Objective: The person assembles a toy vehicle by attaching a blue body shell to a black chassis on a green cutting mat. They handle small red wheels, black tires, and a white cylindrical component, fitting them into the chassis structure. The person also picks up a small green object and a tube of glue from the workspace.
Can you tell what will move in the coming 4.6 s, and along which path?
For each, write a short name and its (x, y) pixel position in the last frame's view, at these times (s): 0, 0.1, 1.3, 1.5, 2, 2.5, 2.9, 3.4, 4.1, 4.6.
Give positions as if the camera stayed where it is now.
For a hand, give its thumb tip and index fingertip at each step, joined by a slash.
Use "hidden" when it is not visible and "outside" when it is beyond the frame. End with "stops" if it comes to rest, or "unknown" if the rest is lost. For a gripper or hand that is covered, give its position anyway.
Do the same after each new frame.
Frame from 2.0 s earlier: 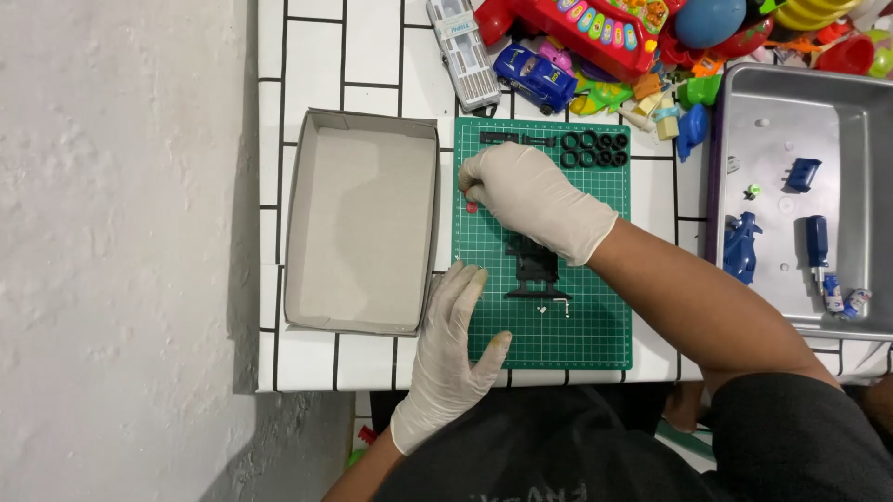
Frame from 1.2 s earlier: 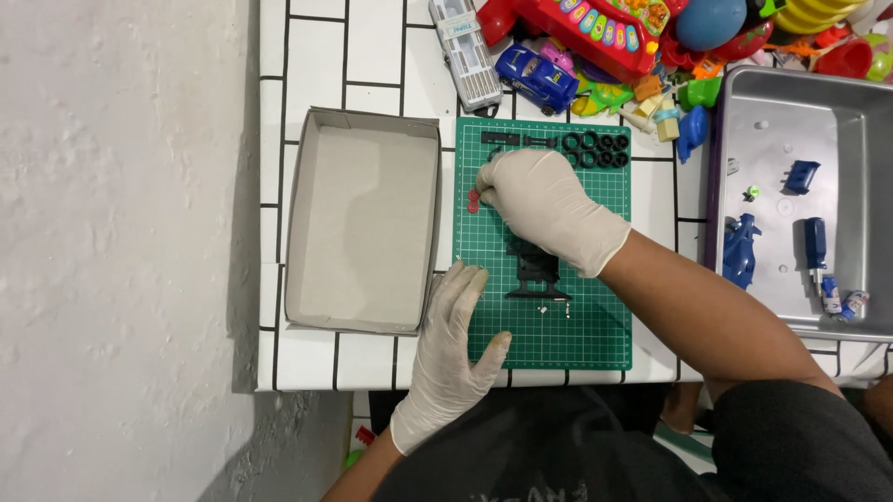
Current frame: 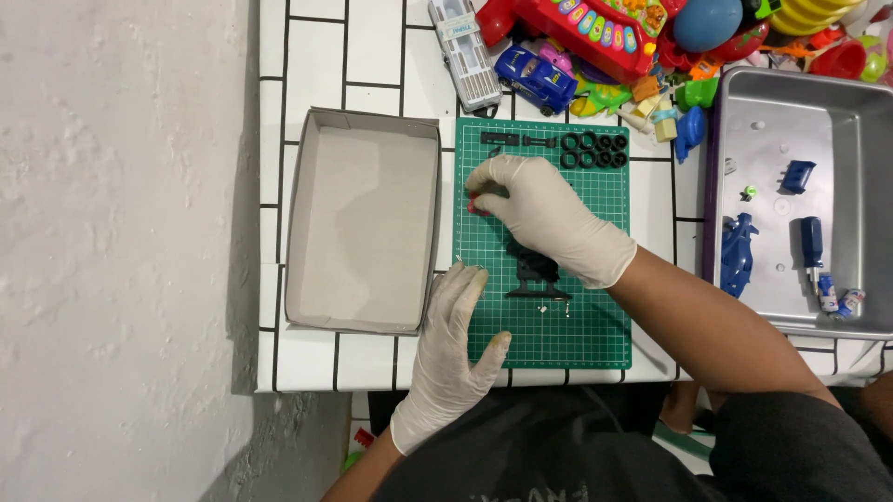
left hand: (507, 332)/(483, 275) (506, 332)/(482, 276) (505, 332)/(483, 278) (505, 333)/(483, 278) (504, 334)/(482, 279) (504, 334)/(482, 279) (503, 334)/(482, 279) (503, 335)/(482, 280) (526, 333)/(504, 277) (532, 328)/(511, 278)
right hand: (478, 202)/(468, 191) (483, 194)/(471, 184) (487, 207)/(493, 184) (488, 208)/(495, 187) (485, 205)/(495, 197) (482, 202)/(498, 200) (484, 203)/(493, 194) (488, 203)/(492, 189) (636, 297)/(658, 316) (758, 312)/(774, 314)

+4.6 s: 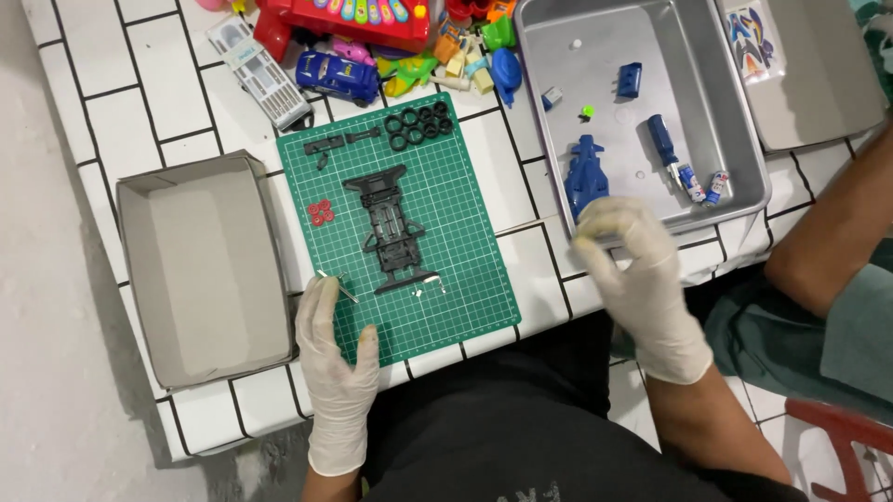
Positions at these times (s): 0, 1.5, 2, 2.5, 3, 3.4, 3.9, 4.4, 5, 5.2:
small green gear: (587, 110) (596, 118) (525, 211) (403, 305) stops
tiny black plastic part: (583, 119) (583, 119) (583, 119) (583, 119) (583, 119) (583, 119) (576, 119) (429, 191) (412, 193) (405, 191)
left hand: (367, 325)/(329, 285) (351, 326)/(325, 288) (349, 324)/(325, 283) (365, 324)/(349, 288) (381, 329)/(373, 297) (367, 330)/(361, 295) (362, 327)/(334, 285) stops
right hand: (577, 238)/(581, 237) (599, 120)/(594, 117) (528, 220)/(515, 200) (399, 307)/(399, 294) (466, 239)/(448, 225) (598, 123)/(588, 114) (576, 122)/(577, 119) (424, 193)/(418, 185) (408, 192)/(403, 185) (404, 192)/(395, 185)

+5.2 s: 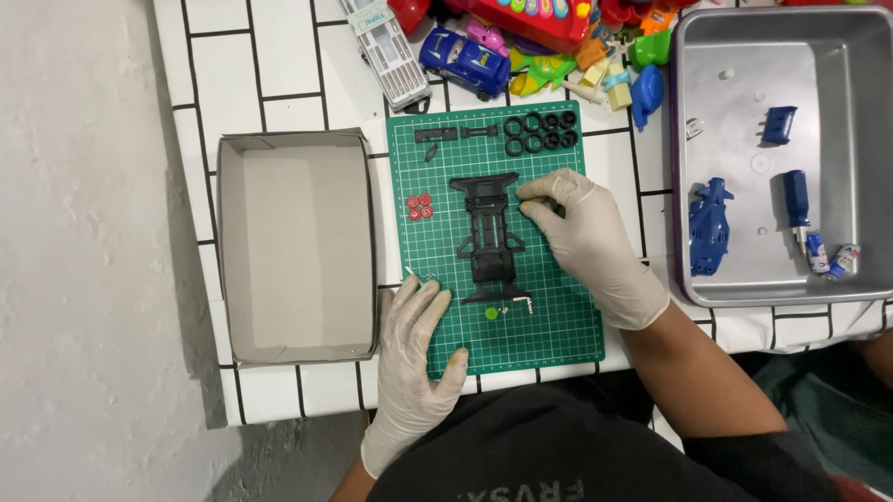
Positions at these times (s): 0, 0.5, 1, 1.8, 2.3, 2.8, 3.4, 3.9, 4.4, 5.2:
small white gear: (727, 74) (727, 74) (669, 140) (497, 321) stops
blue car body shell: (709, 227) (709, 227) (709, 227) (709, 227) (709, 227) (727, 222) (745, 230) (549, 239) (544, 245) (544, 245)
blue rear spoiler: (777, 125) (777, 125) (777, 125) (777, 125) (777, 125) (777, 125) (777, 125) (777, 125) (777, 125) (605, 271)
right hand: (524, 205)/(516, 196) (746, 87)/(740, 74) (664, 147)/(670, 138) (507, 327)/(502, 317) (733, 255)/(738, 208) (707, 273)/(721, 207) (744, 294)/(760, 225) (550, 286)/(552, 243) (746, 181)/(755, 149) (603, 291)/(611, 250)

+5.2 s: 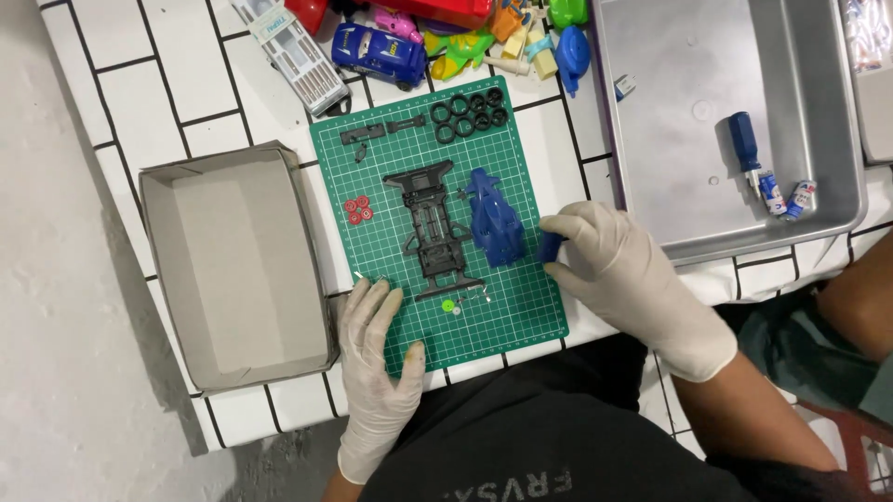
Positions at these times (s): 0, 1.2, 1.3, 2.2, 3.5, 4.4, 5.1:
tiny black plastic part: (460, 194) (460, 194) (458, 193) (466, 153) (445, 189) (432, 191) (442, 185)
blue rear spoiler: (551, 245) hidden hidden (514, 257) stops
left hand: (417, 342)/(394, 294) (405, 350)/(384, 302) (402, 351)/(381, 304) (403, 390)/(326, 351) (408, 389)/(390, 330) (396, 386)/(390, 331) (391, 369)/(373, 317)
right hand: (552, 266)/(550, 224) (466, 198)/(466, 180) (462, 195)/(465, 180) (473, 158)/(477, 126) (452, 180)/(449, 175) (447, 180)/(444, 176) (458, 171)/(456, 168)

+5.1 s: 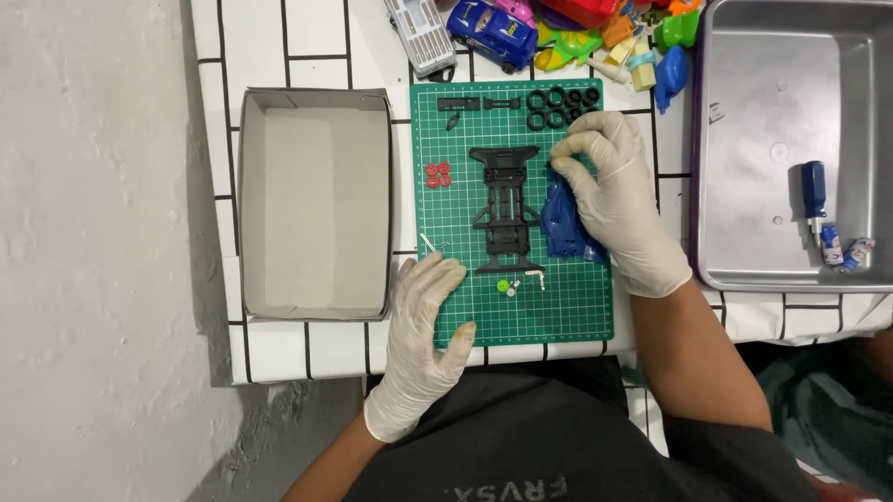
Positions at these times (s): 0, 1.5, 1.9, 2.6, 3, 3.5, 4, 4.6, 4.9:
tiny black plastic part: (550, 162) (536, 178) stops
small metal contact clip: (534, 272) (536, 272) (565, 301) (532, 274) (526, 253) (510, 177) stops
left hand: (470, 324)/(459, 272) (467, 314)/(462, 273) (527, 323)/(515, 277) (526, 281)/(525, 270) (526, 257)/(523, 247) (496, 221)/(485, 175) (495, 221)/(484, 172) (493, 224)/(491, 177) (493, 223)/(492, 178)
right hand: (556, 156)/(556, 153) (536, 285)/(537, 281) (573, 292)/(563, 288) (540, 281)/(538, 259) (530, 251)/(536, 248) (522, 179)/(528, 179) (515, 182)/(521, 183) stops

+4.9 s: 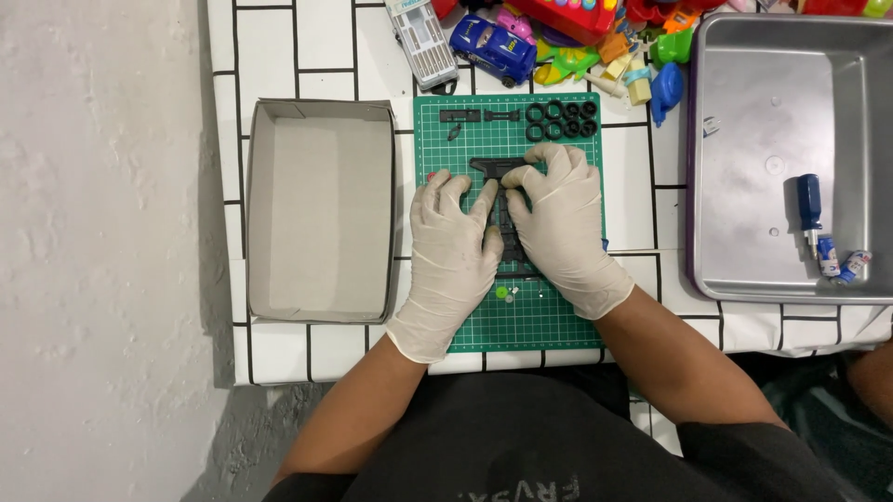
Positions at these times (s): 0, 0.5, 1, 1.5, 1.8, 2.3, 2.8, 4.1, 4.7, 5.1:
tiny black plastic part: (532, 186) (532, 186) (531, 179) (532, 184) (535, 184) (544, 167) (531, 184) (546, 177) (512, 201) (508, 202)
black car chassis: (507, 219) (507, 219) (507, 219) (513, 222) (513, 221) (513, 220) (525, 222) (510, 227) stops
left hand: (492, 231)/(490, 187) (491, 231)/(490, 182) (493, 215)/(477, 178) (494, 205)/(476, 189) (492, 203)/(477, 195) (487, 198)/(473, 206) (498, 196)/(483, 209) (500, 196)/(496, 199) stops
right hand: (516, 194)/(513, 188) (553, 168)/(546, 160) (540, 185)/(546, 177) (535, 190)/(541, 188) (538, 191)/(547, 186) (541, 174)/(542, 165) (520, 189)/(525, 178) (546, 179)/(559, 160) (517, 194)/(517, 189) (517, 191)/(517, 189)

